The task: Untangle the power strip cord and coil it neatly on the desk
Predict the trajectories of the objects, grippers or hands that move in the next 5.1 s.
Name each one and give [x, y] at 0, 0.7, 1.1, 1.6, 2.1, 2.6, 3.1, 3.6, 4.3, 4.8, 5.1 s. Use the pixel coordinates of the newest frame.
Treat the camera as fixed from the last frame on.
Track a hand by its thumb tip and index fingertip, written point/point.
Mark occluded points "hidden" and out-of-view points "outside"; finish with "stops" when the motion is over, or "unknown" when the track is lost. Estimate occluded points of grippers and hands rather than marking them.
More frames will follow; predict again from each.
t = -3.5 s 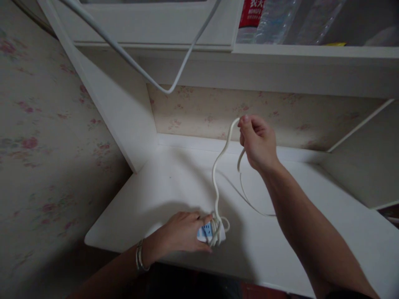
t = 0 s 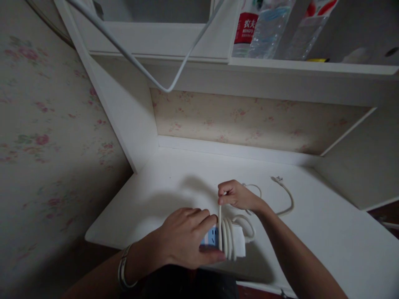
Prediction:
white power strip with blue sockets and cord: [219, 238] [196, 184] [212, 216] [217, 226] [207, 194] [207, 195] [227, 231] [214, 199] [223, 222] [223, 202] [205, 173]
left hand: [221, 255]/[214, 225] [199, 191]/[193, 183] [207, 213]/[208, 208] [214, 226]/[211, 217] [204, 191]/[203, 185] [206, 195]/[202, 192] [222, 244]/[220, 224] [204, 209]/[206, 193] [211, 228]/[215, 216] [208, 212]/[211, 191] [196, 185]/[197, 174]
right hand: [216, 201]/[224, 203] [212, 228]/[220, 231] [211, 202]/[219, 207] [215, 186]/[220, 202] [211, 219]/[213, 229] [220, 218]/[226, 225] [216, 193]/[228, 203] unknown

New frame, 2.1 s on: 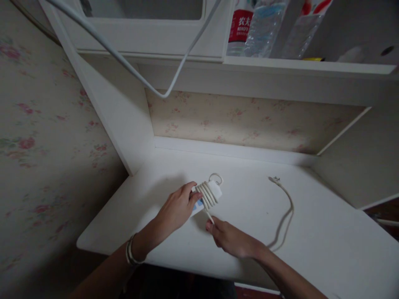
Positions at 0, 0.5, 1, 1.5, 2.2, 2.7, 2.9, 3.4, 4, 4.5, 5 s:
white power strip with blue sockets and cord: [203, 197] [203, 198] [223, 236] [210, 202] [219, 227] [220, 206] [201, 176] [220, 219] [211, 194] [215, 202] [215, 223]
left hand: [199, 194]/[199, 188] [202, 199]/[198, 195] [219, 250]/[217, 228] [200, 213]/[202, 196] [207, 233]/[212, 220] [203, 217]/[206, 195] [192, 188]/[192, 176] [206, 225]/[212, 215] [203, 208]/[201, 192] [206, 217]/[208, 202] [209, 232]/[213, 222]
right hand: [207, 223]/[210, 234] [216, 222]/[223, 228] [212, 196]/[225, 207] unknown

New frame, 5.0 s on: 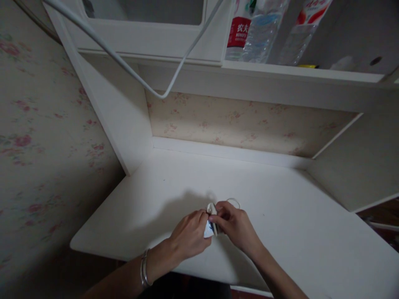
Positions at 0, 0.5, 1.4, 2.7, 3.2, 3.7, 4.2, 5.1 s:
white power strip with blue sockets and cord: [211, 224] [220, 210] [239, 210] [270, 182] [268, 180] [269, 180] [267, 180] hidden
left hand: [206, 233]/[209, 223] [203, 226]/[210, 208] [235, 237]/[239, 207] [212, 215]/[218, 212] [212, 216]/[217, 214] stops
right hand: [211, 215]/[213, 207] [213, 221]/[208, 205] [247, 211]/[243, 212] [285, 183]/[280, 187] [276, 188]/[279, 187] [277, 188]/[280, 188] [274, 187]/[280, 185] unknown

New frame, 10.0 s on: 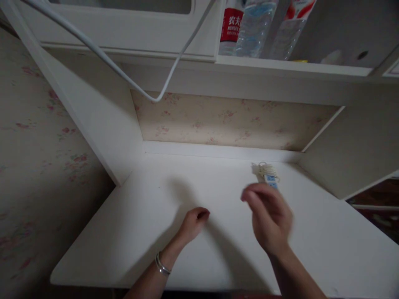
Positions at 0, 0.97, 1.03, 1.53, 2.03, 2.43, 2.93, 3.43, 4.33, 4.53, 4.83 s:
white power strip with blue sockets and cord: [270, 178] [267, 175] [266, 174] [267, 174] [239, 176] [194, 202] [193, 207] [194, 207] [197, 209] stops
left hand: [208, 214]/[211, 215] [207, 212]/[209, 214] [207, 212]/[209, 213] [209, 209]/[210, 212] [207, 207]/[208, 207] [190, 197]/[188, 186] [194, 201]/[195, 198] [195, 199]/[193, 197] [197, 200]/[201, 205] [198, 201]/[202, 205] [200, 203]/[202, 207]
right hand: [237, 189]/[234, 182] [261, 179]/[270, 170] [262, 179]/[270, 170] [263, 172]/[272, 171] [235, 172]/[246, 166] [195, 198]/[199, 187] [210, 197]/[204, 199] [203, 200]/[203, 203] [211, 198]/[210, 202] stops

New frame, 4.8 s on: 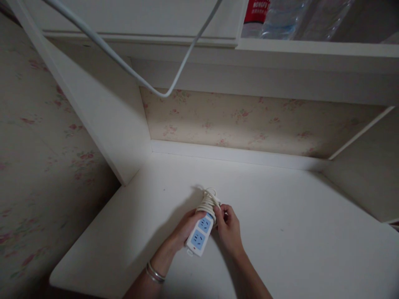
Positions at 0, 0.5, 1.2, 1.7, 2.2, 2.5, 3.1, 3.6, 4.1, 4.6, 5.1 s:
white power strip with blue sockets and cord: [203, 223] [204, 220] [205, 232] [207, 234] [199, 213] [198, 212] [203, 221] [211, 240] [199, 214] [206, 232] [200, 216]
left hand: [206, 214]/[209, 218] [204, 211]/[208, 216] [203, 226]/[211, 232] [207, 229]/[213, 240] [199, 208]/[204, 211] [198, 208]/[202, 209] [203, 213]/[209, 219] [213, 236]/[215, 239] [197, 208]/[203, 212] [207, 227]/[213, 229] [200, 209]/[205, 213]
right hand: [216, 209]/[217, 214] [229, 203]/[226, 207] [239, 202]/[236, 206] [250, 202]/[250, 205] [233, 202]/[231, 201] [215, 210]/[213, 208] [222, 204]/[219, 210] [240, 201]/[236, 202] [218, 207]/[215, 208] [232, 202]/[227, 200] [239, 201]/[236, 197]

